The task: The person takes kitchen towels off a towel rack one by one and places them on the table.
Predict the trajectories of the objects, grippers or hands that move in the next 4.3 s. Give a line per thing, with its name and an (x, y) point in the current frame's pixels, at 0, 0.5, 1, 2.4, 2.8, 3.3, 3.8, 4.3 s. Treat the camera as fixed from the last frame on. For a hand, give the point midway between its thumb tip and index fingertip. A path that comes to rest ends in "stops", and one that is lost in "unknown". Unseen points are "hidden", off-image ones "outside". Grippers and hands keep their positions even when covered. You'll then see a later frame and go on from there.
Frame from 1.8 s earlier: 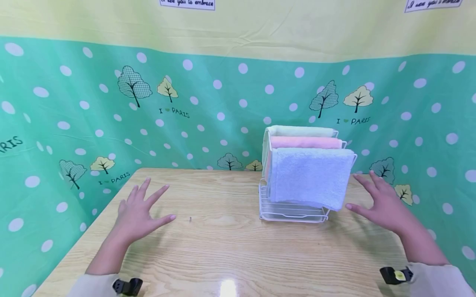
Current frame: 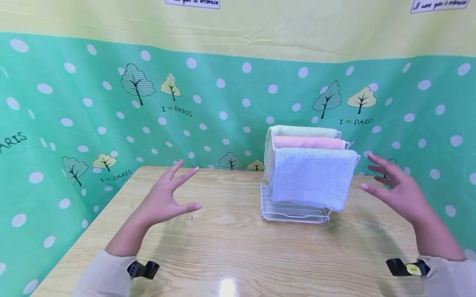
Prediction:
left hand: (195, 188) (202, 185) (210, 180) (242, 167) (251, 166) (262, 169) (276, 166) (286, 160)
right hand: (364, 171) (366, 170) (364, 166) (357, 160) stops

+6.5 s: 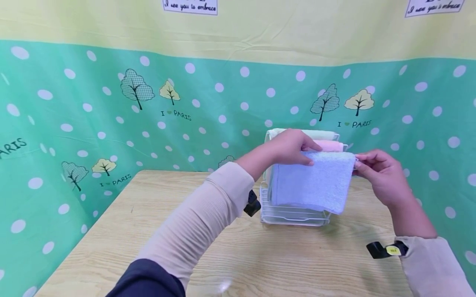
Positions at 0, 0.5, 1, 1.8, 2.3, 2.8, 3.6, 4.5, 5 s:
light blue towel: (312, 181) (310, 180) (314, 169) (309, 154) (305, 146) (297, 133) (269, 128) (251, 135) (235, 138)
left hand: (317, 158) (315, 155) (311, 142) (295, 128) (286, 120) (269, 110) (236, 105) (220, 107) (205, 110)

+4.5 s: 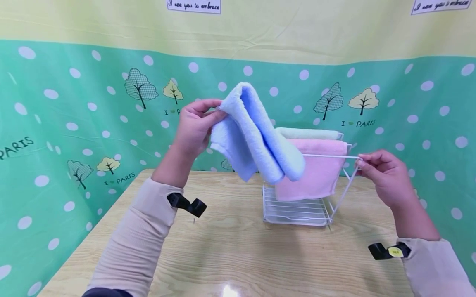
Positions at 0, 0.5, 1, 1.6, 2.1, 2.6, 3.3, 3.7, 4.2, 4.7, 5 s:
light blue towel: (254, 134) (239, 138) (226, 149) (224, 156) (224, 163) (226, 172) (234, 181) (230, 183) (222, 184) (215, 186) (213, 188)
left hand: (224, 106) (209, 110) (199, 121) (198, 132) (199, 142) (201, 154) (211, 165) (205, 171) (198, 176) (191, 183) (189, 185)

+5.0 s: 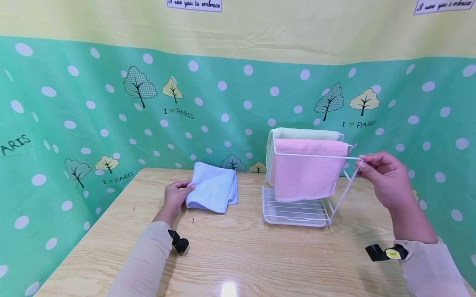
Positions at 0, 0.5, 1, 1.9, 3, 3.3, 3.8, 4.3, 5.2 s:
light blue towel: (212, 188) (211, 190) (215, 193) (230, 193) stops
left hand: (188, 184) (189, 188) (198, 198) (212, 197) (218, 186) (220, 183) (224, 180) (229, 175) (235, 170)

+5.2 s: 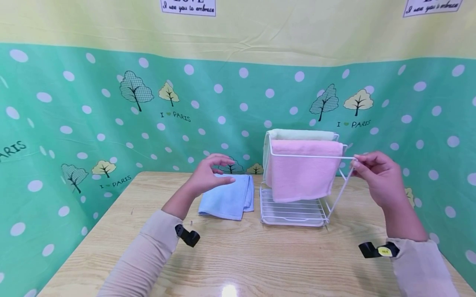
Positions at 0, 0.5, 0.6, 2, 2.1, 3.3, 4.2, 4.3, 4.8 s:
left hand: (232, 172) (233, 170) (234, 169) (252, 163) (254, 162) (276, 150) (292, 144) (294, 144) (298, 143)

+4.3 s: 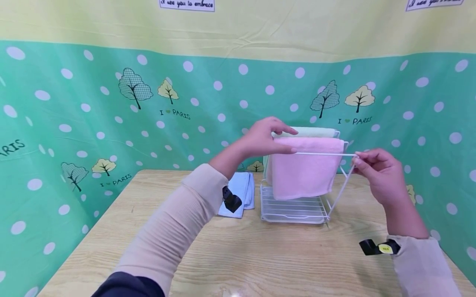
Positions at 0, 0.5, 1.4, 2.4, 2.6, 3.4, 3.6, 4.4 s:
pink towel: (305, 167) (305, 167) (305, 168) (307, 163) (309, 159) (307, 152) (307, 151) (307, 141)
left hand: (294, 141) (299, 141) (307, 143) (306, 134) (305, 130) (296, 123) (295, 122) (285, 113)

